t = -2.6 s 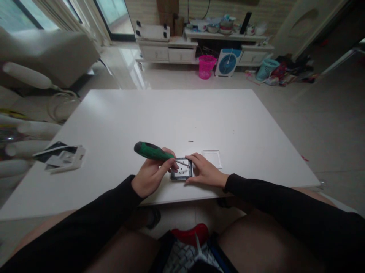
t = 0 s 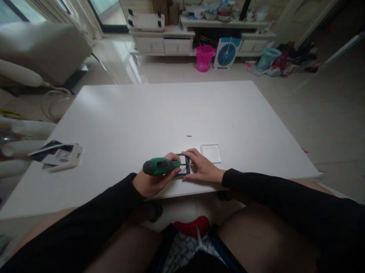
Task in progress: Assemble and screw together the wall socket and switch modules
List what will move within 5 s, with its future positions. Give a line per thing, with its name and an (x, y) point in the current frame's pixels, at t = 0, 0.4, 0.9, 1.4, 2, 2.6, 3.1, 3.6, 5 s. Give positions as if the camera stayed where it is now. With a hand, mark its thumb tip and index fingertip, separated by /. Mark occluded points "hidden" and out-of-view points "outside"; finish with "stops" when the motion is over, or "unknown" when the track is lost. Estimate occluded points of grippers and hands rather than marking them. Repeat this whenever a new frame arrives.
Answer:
green and black screwdriver: (163, 166) (163, 165) (164, 166) (166, 168) (167, 166) (170, 165) (170, 165) (173, 166) (174, 166)

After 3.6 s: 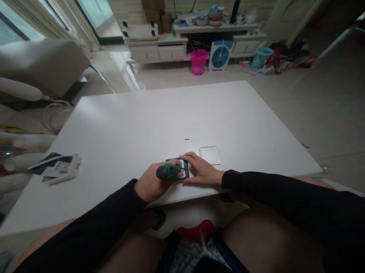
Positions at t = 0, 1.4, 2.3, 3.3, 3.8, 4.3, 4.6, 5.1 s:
green and black screwdriver: (171, 171) (172, 171) (172, 169) (176, 164) (179, 160) (179, 162) (178, 166) (181, 165)
left hand: (181, 172)/(180, 172) (182, 172)/(181, 171) (182, 171)/(182, 170) (185, 170)/(187, 163) (182, 169)/(186, 165) (181, 170)/(188, 168) (184, 171)/(188, 168) (189, 172)/(190, 166)

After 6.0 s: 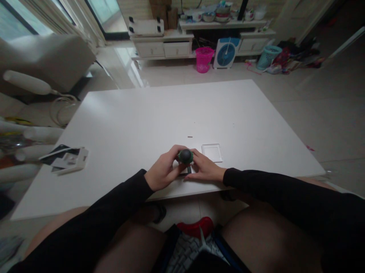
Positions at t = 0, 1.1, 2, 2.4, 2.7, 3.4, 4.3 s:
green and black screwdriver: (186, 156) (183, 154) (185, 151) (189, 154) (181, 155) (185, 148) (185, 152)

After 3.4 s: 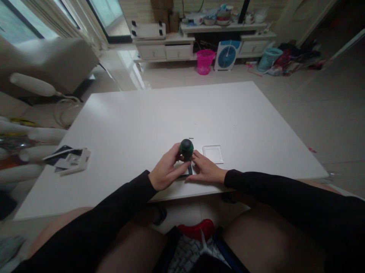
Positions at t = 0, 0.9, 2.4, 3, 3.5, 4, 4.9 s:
green and black screwdriver: (186, 149) (187, 153) (184, 156) (188, 159) (181, 150) (187, 151) (180, 156)
left hand: (190, 163)/(193, 150) (185, 162)/(191, 159) (191, 164)/(190, 162) (193, 166)/(191, 160) (186, 163)/(187, 146) (184, 160)/(193, 148) (191, 163)/(188, 159)

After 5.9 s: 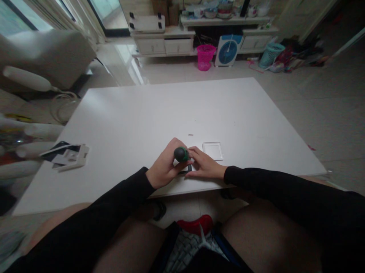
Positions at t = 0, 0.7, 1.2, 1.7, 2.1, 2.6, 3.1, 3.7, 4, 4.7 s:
green and black screwdriver: (182, 155) (185, 151) (187, 153) (169, 139) (156, 132) (150, 130) (155, 132) (158, 134) stops
left hand: (192, 161)/(190, 157) (185, 160)/(194, 152) (185, 160)/(194, 157) (178, 150)/(178, 138) (168, 142)/(162, 131) (162, 140)/(155, 132) (166, 142)/(160, 135) (166, 145)/(160, 137) stops
right hand: (186, 177)/(181, 154) (186, 178)/(180, 152) (186, 177)/(181, 154) (186, 178)/(181, 151) (186, 177)/(181, 151) (191, 172)/(184, 153) (188, 174)/(182, 152) (185, 174)/(182, 154) stops

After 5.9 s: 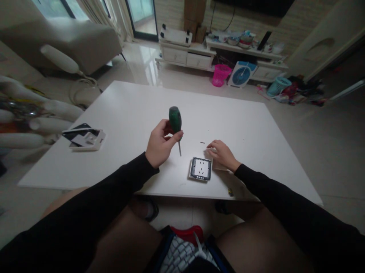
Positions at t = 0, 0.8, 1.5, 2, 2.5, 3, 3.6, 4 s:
green and black screwdriver: (176, 126) (170, 132) (178, 140) (179, 140) (180, 141) (179, 140) (179, 139) (175, 135)
small metal screw: (202, 143) (207, 150) (213, 162) (212, 161) (211, 165) (210, 165) (207, 162) (206, 158)
left hand: (185, 133)/(176, 128) (180, 134)/(172, 131) (186, 140)/(178, 135) (187, 141)/(178, 136) (189, 143)/(179, 136) (189, 142)/(179, 135) (190, 144)/(181, 136) (188, 141)/(179, 133)
right hand: (207, 150)/(206, 150) (207, 152)/(207, 152) (210, 164)/(212, 163) (209, 164)/(210, 164) (209, 166)/(210, 165) (206, 168)/(209, 166) (204, 183)/(204, 161) (205, 176)/(204, 159)

